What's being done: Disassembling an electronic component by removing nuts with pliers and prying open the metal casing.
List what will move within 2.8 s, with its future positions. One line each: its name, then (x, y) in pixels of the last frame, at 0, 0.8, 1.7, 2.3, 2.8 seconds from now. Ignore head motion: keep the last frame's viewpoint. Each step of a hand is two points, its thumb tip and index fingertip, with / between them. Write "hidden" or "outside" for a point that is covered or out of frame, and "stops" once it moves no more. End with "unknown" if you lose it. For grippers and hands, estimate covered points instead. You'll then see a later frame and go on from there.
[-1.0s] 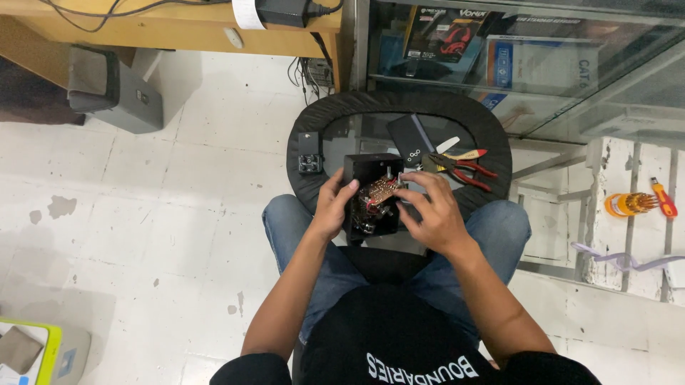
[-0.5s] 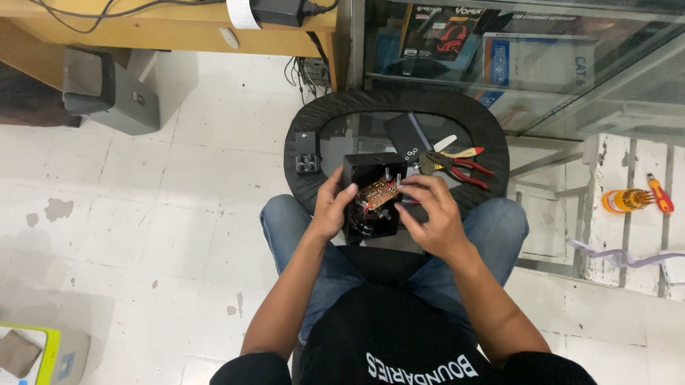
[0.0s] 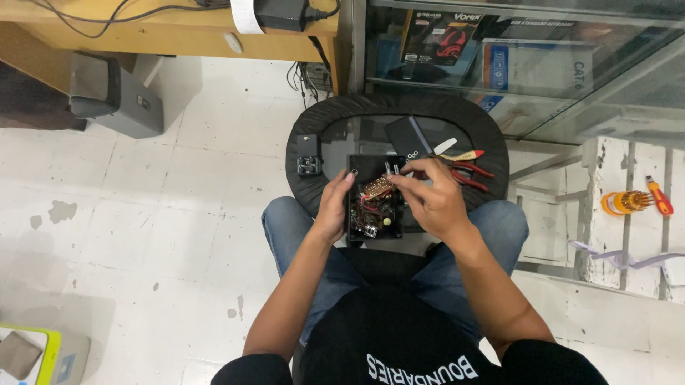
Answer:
black metal casing: (374, 197) (372, 193) (370, 183) stops
left hand: (357, 173)/(366, 167) (354, 176)/(357, 159) (349, 163)/(336, 153) (358, 180)/(372, 173) (374, 207)/(366, 187)
right hand: (399, 180)/(391, 179) (396, 200)/(395, 201) (401, 193)/(403, 182) (405, 191)/(401, 184) (406, 180)/(399, 172)

